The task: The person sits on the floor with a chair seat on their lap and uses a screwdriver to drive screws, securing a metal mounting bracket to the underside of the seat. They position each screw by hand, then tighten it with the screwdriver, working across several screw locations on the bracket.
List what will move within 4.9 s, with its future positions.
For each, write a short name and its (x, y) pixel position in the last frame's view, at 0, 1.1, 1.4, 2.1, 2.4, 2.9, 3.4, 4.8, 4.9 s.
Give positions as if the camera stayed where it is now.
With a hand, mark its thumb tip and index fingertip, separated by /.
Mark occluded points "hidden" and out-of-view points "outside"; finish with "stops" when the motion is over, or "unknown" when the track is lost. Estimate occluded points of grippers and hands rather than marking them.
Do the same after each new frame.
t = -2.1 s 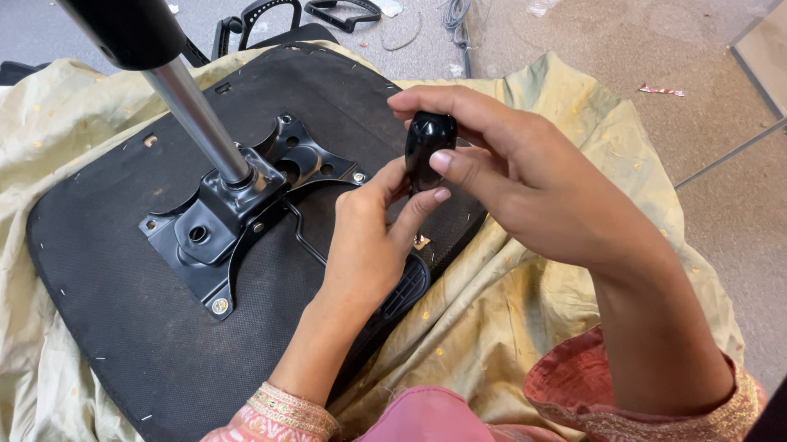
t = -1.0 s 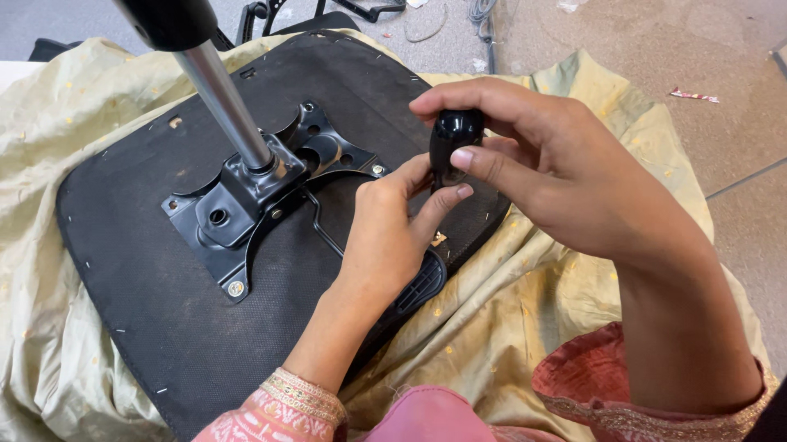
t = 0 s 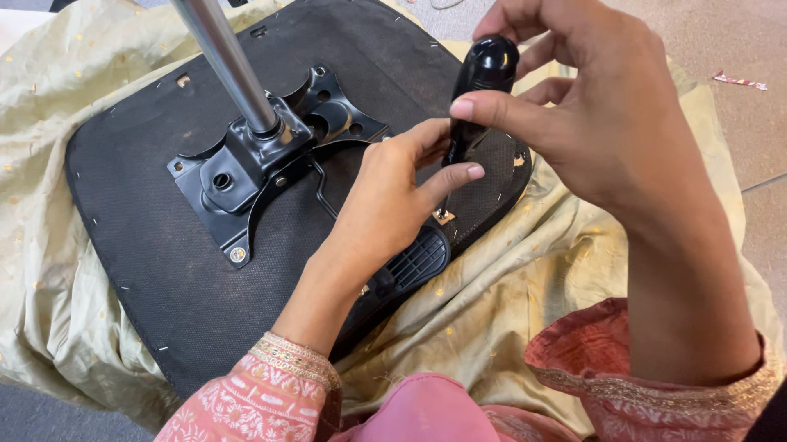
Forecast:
black-handled screwdriver: (467, 129) (464, 125) (471, 113) (456, 127) (449, 128) (449, 133) (451, 132) (454, 145) (456, 145)
left hand: (479, 166)/(464, 131) (468, 162)/(465, 132) (480, 167)/(471, 134) (468, 160)/(457, 143) (474, 159)/(458, 127) (470, 165)/(455, 141) (467, 165)/(454, 146) (470, 167)/(454, 137) (466, 165)/(453, 145)
right hand: (467, 109)/(489, 38) (490, 114)/(459, 59) (444, 116)/(495, 46) (459, 109)/(462, 35) (461, 106)/(460, 42) (459, 114)/(437, 60) (465, 127)/(434, 70) (437, 120)/(459, 54) (436, 119)/(452, 50)

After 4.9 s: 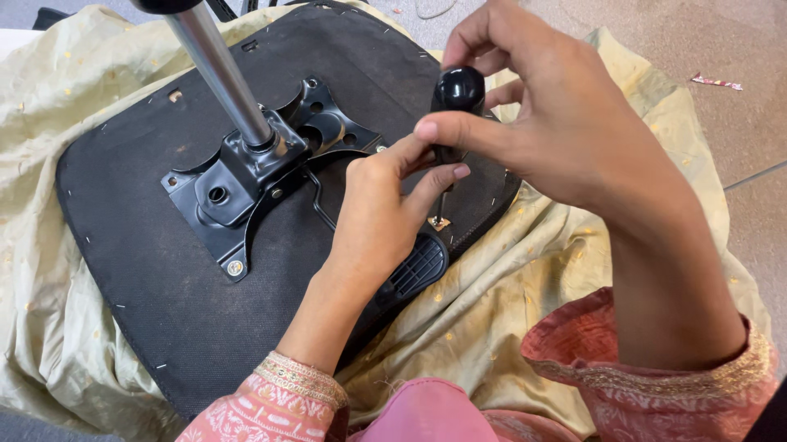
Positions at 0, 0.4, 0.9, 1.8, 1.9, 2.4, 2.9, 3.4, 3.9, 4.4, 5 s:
black-handled screwdriver: (449, 150) (445, 151) (446, 155) (442, 146) (448, 151) (447, 147) (448, 146) (447, 150) (458, 126) (451, 160) (448, 128)
left hand: (459, 170)/(445, 151) (464, 175)/(448, 141) (462, 177)/(450, 145) (465, 176)/(448, 143) (465, 177)/(450, 143) (460, 173)/(450, 136) (463, 169)/(452, 133) (465, 176)/(457, 150) (470, 179)/(460, 151) (468, 179)/(456, 149) (465, 180)/(450, 151)
right hand: (428, 125)/(441, 58) (436, 134)/(451, 66) (434, 138)/(448, 70) (452, 133)/(424, 87) (447, 131)/(450, 76) (451, 129)/(437, 75) (463, 126)/(424, 80) (454, 146)/(427, 98) (429, 155)/(455, 89) (442, 140)/(447, 79) (438, 147)/(452, 80)

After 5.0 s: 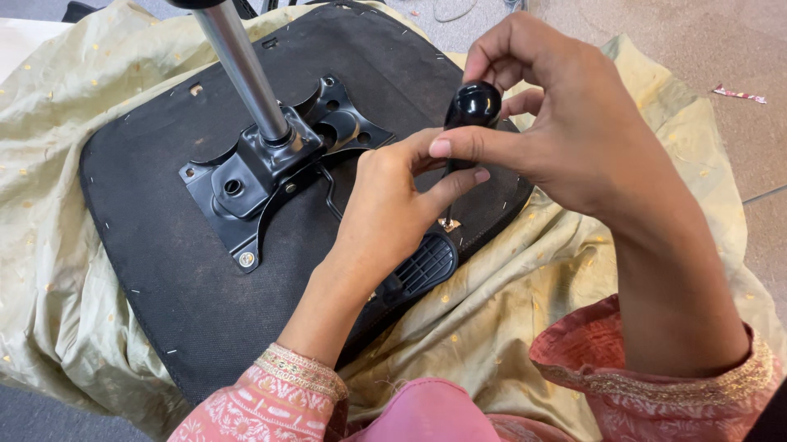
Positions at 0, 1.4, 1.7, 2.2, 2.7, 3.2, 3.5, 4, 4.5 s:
black-handled screwdriver: (462, 125) (454, 148) (461, 154) (455, 151) (458, 128) (456, 148) (455, 153) (457, 130) (471, 146)
left hand: (477, 178)/(463, 149) (471, 174)/(468, 145) (472, 177)/(465, 142) (473, 180)/(463, 146) (471, 171)/(468, 142) (484, 174)/(460, 141) (484, 171)/(464, 144) (485, 173)/(460, 147) (390, 203)/(372, 171)
right hand: (452, 144)/(469, 77) (462, 138)/(442, 39) (452, 138)/(453, 52) (462, 136)/(433, 65) (457, 153)/(429, 89) (471, 142)/(434, 100) (463, 143)/(440, 92) (445, 142)/(470, 80) (457, 109)/(454, 76)

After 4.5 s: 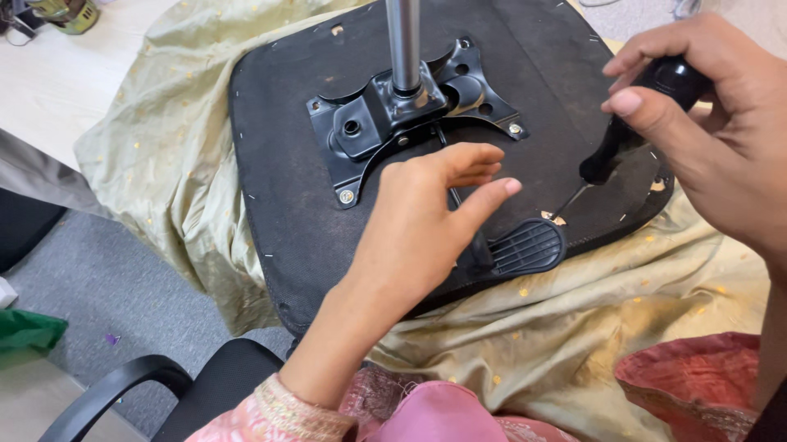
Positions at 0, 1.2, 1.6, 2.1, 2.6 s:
black-handled screwdriver: (617, 141) (629, 136) (628, 131) (616, 129) (509, 128)
left hand: (518, 181)/(502, 147) (54, 277)/(37, 282) (46, 296)/(20, 302) outside unknown
right hand: (615, 97)/(622, 60) (628, 107)/(654, 60) (631, 102)/(661, 61) (617, 88)/(635, 44) (471, 160)/(463, 99)

